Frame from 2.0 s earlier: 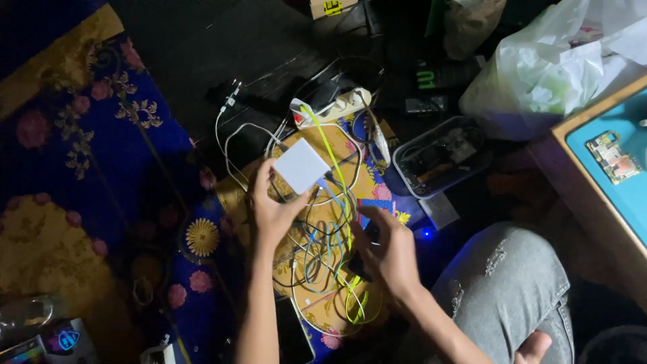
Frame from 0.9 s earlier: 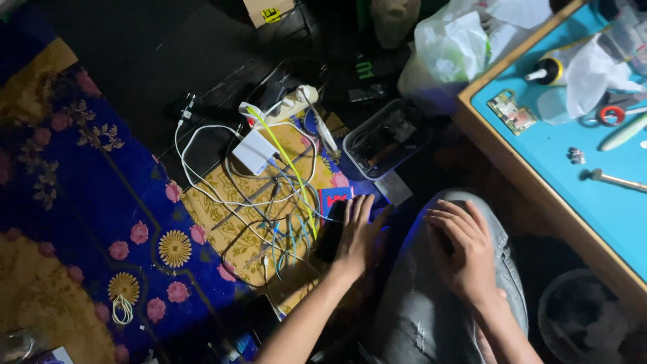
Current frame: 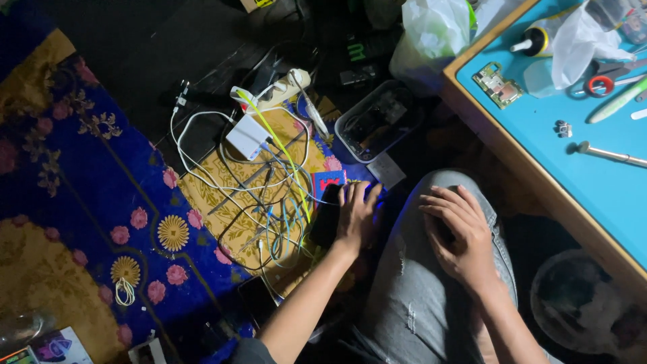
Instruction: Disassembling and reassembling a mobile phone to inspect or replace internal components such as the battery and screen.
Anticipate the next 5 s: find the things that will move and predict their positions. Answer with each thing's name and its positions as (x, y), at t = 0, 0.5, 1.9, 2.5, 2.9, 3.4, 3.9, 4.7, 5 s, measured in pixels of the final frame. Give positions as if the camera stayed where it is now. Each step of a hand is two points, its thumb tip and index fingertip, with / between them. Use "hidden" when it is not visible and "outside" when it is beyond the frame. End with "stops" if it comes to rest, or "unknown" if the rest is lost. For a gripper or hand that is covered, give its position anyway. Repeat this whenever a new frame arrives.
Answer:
left hand: (382, 203)/(380, 184) (377, 206)/(378, 187) (380, 199)/(382, 198) (481, 198)/(463, 161) (494, 197)/(481, 166) (559, 216)/(567, 189) outside outside outside
right hand: (423, 216)/(420, 210) (436, 211)/(433, 200) (438, 211)/(433, 202) (481, 283)/(486, 260) (464, 262)/(463, 268) (409, 260)/(436, 240) outside outside outside

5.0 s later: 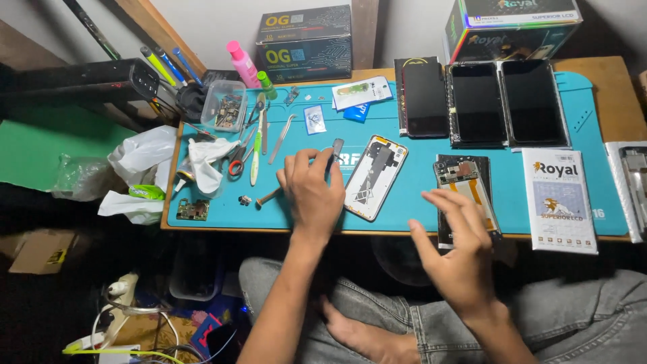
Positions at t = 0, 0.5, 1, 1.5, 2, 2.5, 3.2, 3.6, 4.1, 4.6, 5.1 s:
blue-purple phone back cover with white inside: (375, 178) (381, 168) (378, 174) (390, 174) (393, 166) (395, 179) (395, 183) (396, 184) (393, 182) (402, 183) (378, 178)
left hand: (335, 165)/(331, 151) (348, 176)/(345, 169) (352, 195)/(352, 188) (360, 195)/(361, 192) (341, 184)/(340, 185) (331, 187)/(329, 184) (328, 189)/(330, 187) (329, 194)/(327, 187) (330, 194)/(327, 187) (329, 188)/(329, 186) (328, 187)/(328, 188)
right hand: (415, 227)/(426, 195) (372, 209)/(376, 207) (370, 215)/(373, 193) (381, 211)/(365, 171) (400, 197)/(386, 159) (415, 192)/(410, 171) (416, 198)/(411, 175) (420, 202)/(408, 188) (415, 197)/(404, 185) (420, 199)/(414, 180) (389, 213)/(357, 172)

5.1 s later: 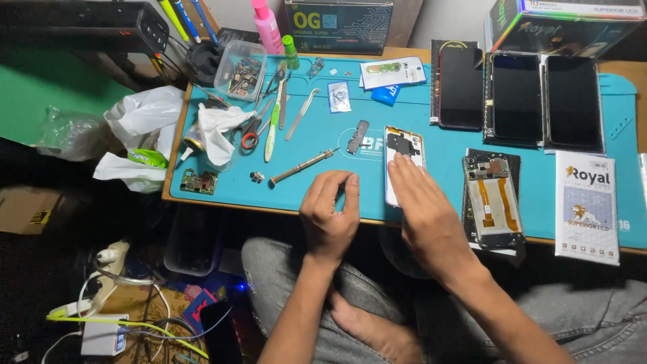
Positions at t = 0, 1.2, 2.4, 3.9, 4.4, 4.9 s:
blue-purple phone back cover with white inside: (405, 167) (393, 174) stops
white Royal bubble sleeve: (586, 207) (586, 207) (577, 209) (518, 211) stops
small dark plastic cover plate: (358, 136) (358, 136) (358, 136) (358, 136) (358, 136) (389, 163)
left hand: (353, 175)/(353, 176) (353, 175)/(355, 177) (359, 178)/(357, 173) (358, 155)/(357, 142) (377, 157)/(371, 159) (388, 171)/(376, 167)
right hand: (415, 206)/(389, 159) (412, 195)/(410, 177) (547, 207)/(614, 176) (496, 228)/(536, 178) stops

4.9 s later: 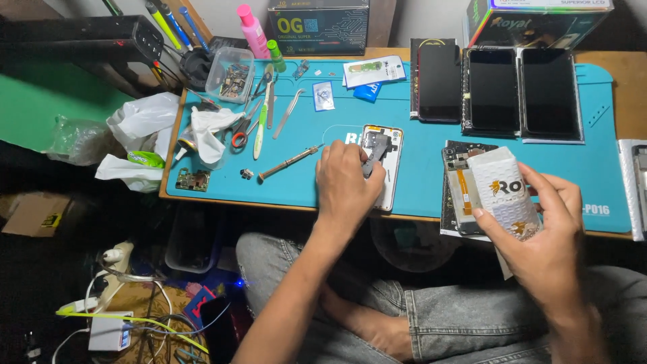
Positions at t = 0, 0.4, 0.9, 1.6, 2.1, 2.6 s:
blue-purple phone back cover with white inside: (380, 168) (380, 168) (380, 168) (379, 150) (391, 167) hidden
white Royal bubble sleeve: (504, 203) (496, 205) (492, 205) (447, 226) (436, 219) (442, 204)
small dark plastic cover plate: (375, 157) (380, 150) (380, 150) (365, 138) (375, 156) hidden
left hand: (374, 164)/(362, 161) (355, 156)/(350, 164) (358, 145)/(350, 153) (355, 152)/(353, 142) (369, 175)/(350, 137) (424, 203)/(418, 182)
right hand: (482, 218)/(520, 166) (476, 225)/(510, 172) (474, 227)/(507, 170) (438, 249)/(456, 190) (421, 245)/(452, 183) (428, 232)/(457, 168)

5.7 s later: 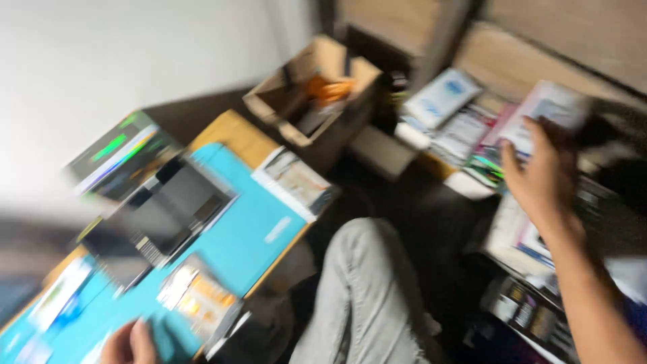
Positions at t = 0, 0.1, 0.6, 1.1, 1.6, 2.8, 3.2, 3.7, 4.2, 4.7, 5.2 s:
opened phone with orange flex cables: (199, 299) (199, 299) (192, 297) (206, 288) (172, 313) outside (126, 359) (152, 334) (184, 319) (234, 136) (235, 132)
black OG screen sleeve: (204, 306) (204, 306) (204, 306) (190, 296) (155, 330) (167, 339) (166, 335) (165, 323) (180, 322) (233, 139) (234, 135)
left hand: (147, 324)/(139, 319) (145, 320)/(141, 319) (115, 326)/(110, 325) (111, 331)/(104, 330) (131, 339)/(131, 320) outside/(109, 348) outside/(118, 340) (152, 357)/(112, 339) (148, 349)/(148, 326) (109, 335)/(99, 328) (118, 328)/(109, 322)
right hand: (506, 151)/(522, 125) (458, 155)/(469, 126) (186, 336)/(190, 272) (204, 327)/(197, 268) (176, 360)/(157, 296) (178, 300)/(143, 332) (173, 301)/(142, 313) (167, 315)/(149, 317) (183, 316)/(174, 297) (234, 133)/(227, 110) (235, 126)/(236, 113)

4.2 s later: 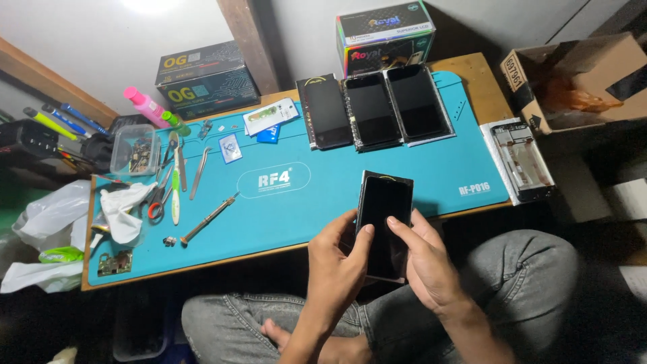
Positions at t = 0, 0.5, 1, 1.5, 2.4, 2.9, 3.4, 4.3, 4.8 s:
opened phone with orange flex cables: (385, 226) (502, 93) (479, 89) (489, 93) stops
black OG screen sleeve: (386, 226) (501, 95) (477, 93) (487, 96) stops
opened phone with exposed battery: (418, 102) (418, 102) (418, 102) (428, 107) (432, 100) (347, 175) (333, 179) (372, 188) (388, 200)
left hand: (368, 230)/(365, 212) (322, 197)/(315, 187) (325, 196)/(320, 186) (324, 197)/(322, 188) (317, 199)/(315, 191) (300, 191)/(308, 187) (326, 209)/(313, 185) (276, 190)/(284, 175) (295, 192)/(305, 176)
right hand: (394, 223)/(380, 202) (512, 90)/(516, 64) (486, 84)/(494, 72) (415, 119)/(443, 108) (415, 105)/(450, 93) (362, 148)/(329, 158) (343, 168)/(350, 144) (376, 169)/(353, 141) (390, 172)/(353, 157)

